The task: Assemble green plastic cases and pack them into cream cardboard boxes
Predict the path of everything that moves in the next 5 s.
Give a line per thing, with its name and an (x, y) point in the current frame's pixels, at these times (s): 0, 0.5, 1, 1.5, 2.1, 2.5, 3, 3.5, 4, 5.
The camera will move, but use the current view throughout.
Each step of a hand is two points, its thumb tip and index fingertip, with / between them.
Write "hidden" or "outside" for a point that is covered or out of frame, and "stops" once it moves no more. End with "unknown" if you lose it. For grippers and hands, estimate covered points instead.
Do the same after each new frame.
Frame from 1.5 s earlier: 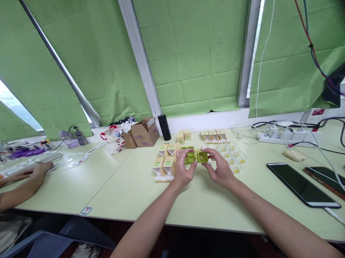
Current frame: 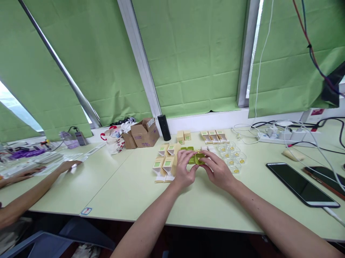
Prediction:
green plastic case: (199, 159) (199, 159) (199, 158) (200, 155) (199, 159) (194, 155) (190, 153) (190, 153) (191, 153) (193, 154)
white plastic insert: (208, 162) (208, 162) (208, 162) (208, 162) (208, 162) (208, 162) (207, 161) (206, 161) (209, 152) (208, 155)
left hand: (199, 164)/(199, 153) (199, 164)/(199, 153) (199, 162)/(197, 152) (195, 159)/(195, 151) (198, 162)/(201, 153) (197, 159)/(194, 150) (193, 157)/(189, 148) (194, 158)/(188, 149) (194, 158)/(188, 149) (197, 161)/(191, 150)
right hand: (204, 164)/(198, 161) (204, 164)/(197, 161) (204, 164)/(201, 155) (206, 159)/(203, 154) (204, 160)/(201, 156) (212, 158)/(207, 155) (211, 164)/(207, 159) (211, 162)/(207, 160) (211, 150)/(208, 153) (205, 159)/(207, 153)

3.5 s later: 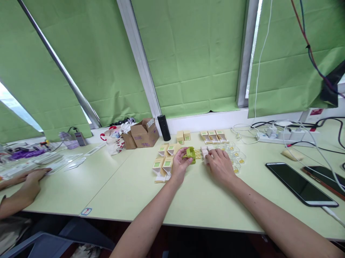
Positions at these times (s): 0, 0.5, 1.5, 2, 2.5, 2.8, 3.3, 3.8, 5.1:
green plastic case: (190, 153) (190, 153) (192, 154) (194, 156) (194, 158) (195, 159) (198, 159) (199, 156) (197, 159)
white plastic insert: (206, 161) (208, 152) (207, 155) (204, 155) (202, 157) (203, 158) (202, 158) (203, 156) (202, 160)
left hand: (194, 158)/(188, 149) (194, 158)/(188, 149) (196, 161)/(191, 150) (195, 162)/(192, 151) (197, 165)/(196, 153) (199, 165)/(197, 154) (200, 166)/(198, 155) (201, 162)/(199, 150) (201, 159)/(200, 153)
right hand: (210, 162)/(207, 160) (210, 150)/(207, 153) (205, 159)/(206, 153) (204, 158)/(202, 153) (202, 158)/(200, 157) (202, 158)/(200, 158) (201, 157)/(199, 157) (203, 155)/(202, 153) (202, 163)/(197, 156)

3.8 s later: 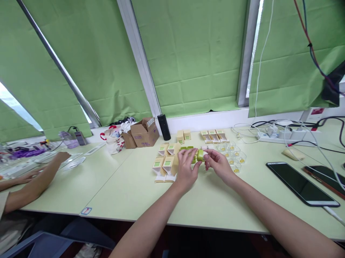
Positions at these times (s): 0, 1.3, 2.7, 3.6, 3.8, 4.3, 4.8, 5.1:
right hand: (204, 154)/(202, 153) (202, 162)/(197, 156) (204, 163)/(198, 155) stops

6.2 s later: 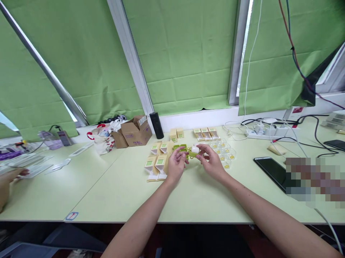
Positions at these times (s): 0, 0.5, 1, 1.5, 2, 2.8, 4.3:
green plastic case: (192, 153) (194, 154) (193, 157) (185, 151) (184, 154) stops
white plastic insert: (195, 149) hidden hidden hidden (186, 150) (185, 150) (187, 153)
clear plastic cover with yellow sticker: (225, 165) (225, 165) (225, 164) (225, 164) (225, 163) (207, 153) (192, 157)
left hand: (187, 152)/(185, 148) (188, 160)/(192, 150) (190, 161)/(193, 151) (189, 153)/(188, 151) (181, 148)/(186, 155) (179, 148)/(185, 154) (183, 149)/(186, 154)
right hand: (196, 155)/(197, 148) (197, 151)/(196, 150) (196, 151)/(194, 155) (215, 148)/(212, 149) (233, 166)/(227, 161) (208, 156)/(208, 148) (197, 153)/(196, 152)

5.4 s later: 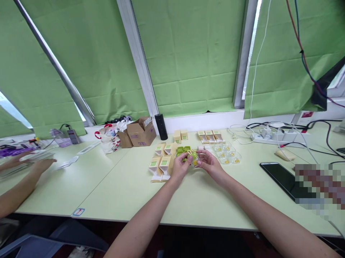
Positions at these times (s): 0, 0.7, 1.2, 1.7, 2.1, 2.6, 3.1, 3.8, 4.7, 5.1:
green plastic case: (194, 158) (195, 155) (197, 154) (198, 153) (196, 154) (195, 158) (197, 165) (198, 168) stops
clear plastic cover with yellow sticker: (197, 161) (196, 158) (198, 157) (200, 156) (199, 157) (196, 163) (198, 170) (200, 174) stops
cream cardboard box: (202, 135) (202, 135) (202, 135) (202, 135) (202, 135) (202, 135) (202, 135) (200, 135) (188, 129) (183, 142)
left hand: (193, 155)/(193, 155) (196, 159)/(193, 152) (194, 156)/(192, 150) (191, 155)/(190, 154) (196, 159)/(192, 151) (198, 163)/(194, 152) (200, 173)/(200, 162) (204, 175)/(202, 163) (182, 149)/(188, 149) (179, 147)/(186, 150)
right hand: (197, 161)/(197, 153) (197, 160)/(197, 152) (201, 156)/(199, 150) (204, 154)/(201, 149) (202, 157)/(203, 147) (198, 163)/(200, 149) (212, 144)/(207, 144) (200, 141)/(203, 144) (201, 151)/(194, 143) (200, 169)/(195, 171)

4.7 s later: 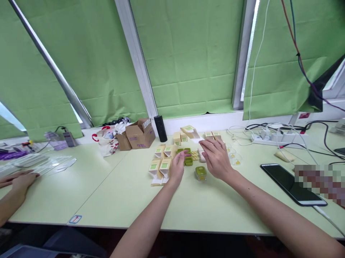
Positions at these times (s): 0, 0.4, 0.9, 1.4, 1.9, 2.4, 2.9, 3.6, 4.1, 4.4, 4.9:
cream cardboard box: (190, 132) (185, 146) (184, 150) (198, 158) (200, 161) (198, 156) (193, 153) (197, 153) stops
left hand: (184, 151)/(189, 151) (181, 150)/(187, 152) (188, 156)/(184, 150) (191, 162)/(194, 159) (190, 165)/(196, 162) (198, 164)/(190, 150) (191, 157)/(181, 150) (193, 162)/(189, 151) (195, 162)/(194, 154) stops
right hand: (202, 153)/(195, 146) (202, 172)/(197, 174) (209, 163)/(203, 160) (212, 157)/(207, 153) (212, 157)/(207, 153) (209, 159)/(205, 151) (208, 163)/(202, 152) (206, 162)/(200, 150) (204, 162)/(200, 150) stops

